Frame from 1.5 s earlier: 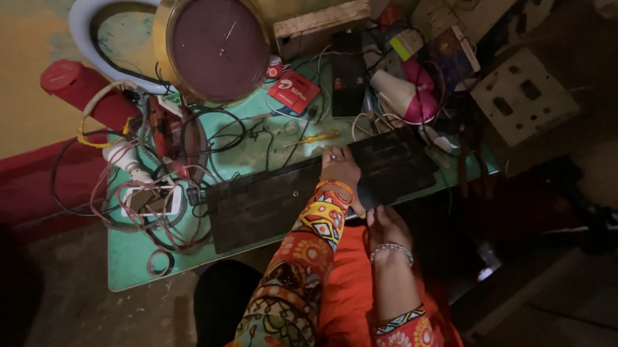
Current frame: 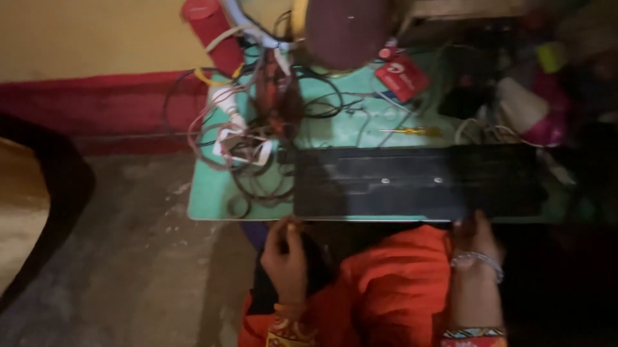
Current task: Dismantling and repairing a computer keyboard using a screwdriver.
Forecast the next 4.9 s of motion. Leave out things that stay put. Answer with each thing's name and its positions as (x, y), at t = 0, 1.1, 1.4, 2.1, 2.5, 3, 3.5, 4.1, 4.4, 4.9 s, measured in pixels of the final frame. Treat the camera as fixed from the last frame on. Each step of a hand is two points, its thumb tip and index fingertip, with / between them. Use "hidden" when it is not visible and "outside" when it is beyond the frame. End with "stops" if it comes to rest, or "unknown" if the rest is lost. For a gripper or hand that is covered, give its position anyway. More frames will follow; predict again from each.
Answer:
black computer keyboard: (417, 183) (431, 184) (434, 183) (434, 178) (431, 178) (430, 177) (431, 176) (432, 176) (435, 176) (435, 169)
yellow screwdriver: (413, 131) (413, 131) (412, 131) (362, 162) (347, 185) (342, 191) (333, 187) (326, 178) (326, 181) (327, 174)
left hand: (298, 224)/(299, 218) (290, 177)/(290, 190) (293, 183)/(292, 191) (304, 172)/(288, 194) (303, 171)/(288, 189) (303, 170)/(284, 190) (303, 171)/(286, 191) (302, 171)/(286, 190) (302, 170)/(288, 187) (301, 169)/(288, 184)
right hand: (481, 212)/(475, 216) (417, 137)/(418, 120) (413, 136)/(414, 126) (370, 164)/(371, 158) (347, 176)/(350, 175) (337, 187)/(342, 184) (323, 185)/(330, 180) (312, 178)/(327, 190) stops

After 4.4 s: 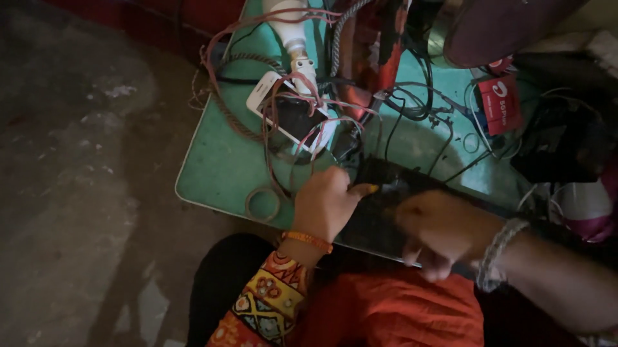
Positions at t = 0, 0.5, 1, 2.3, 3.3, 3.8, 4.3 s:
right hand: (398, 214)/(397, 230) (396, 211)/(407, 236) (390, 208)/(397, 230) (408, 224)/(394, 204) (412, 223)/(407, 221) (408, 228)/(402, 219) (401, 214)/(403, 215)

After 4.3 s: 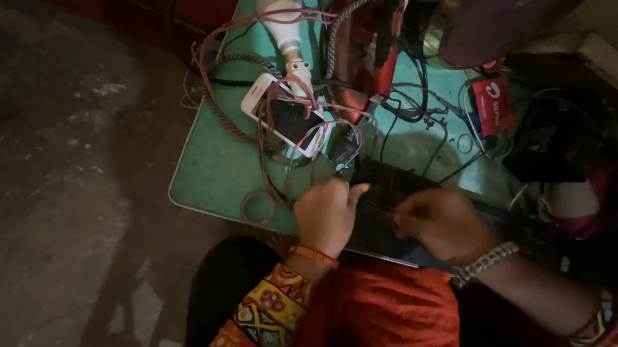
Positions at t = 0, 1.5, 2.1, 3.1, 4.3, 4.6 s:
yellow screwdriver: (400, 218) (405, 227) (395, 216) (375, 205) (396, 217) (387, 213)
right hand: (397, 220)/(399, 220) (409, 220)/(397, 220) (389, 218)/(392, 229) (391, 215)/(386, 212) (390, 220)/(401, 225) (392, 223)/(393, 217)

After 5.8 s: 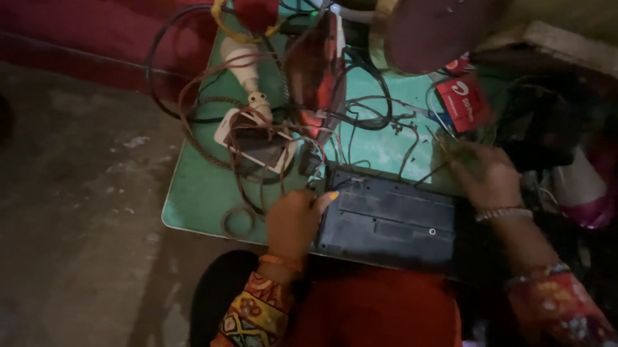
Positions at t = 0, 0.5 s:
yellow screwdriver: (450, 154) (464, 172)
left hand: (335, 194)/(312, 209) (326, 210)/(316, 213)
right hand: (461, 168)/(471, 147) (570, 313)/(600, 320)

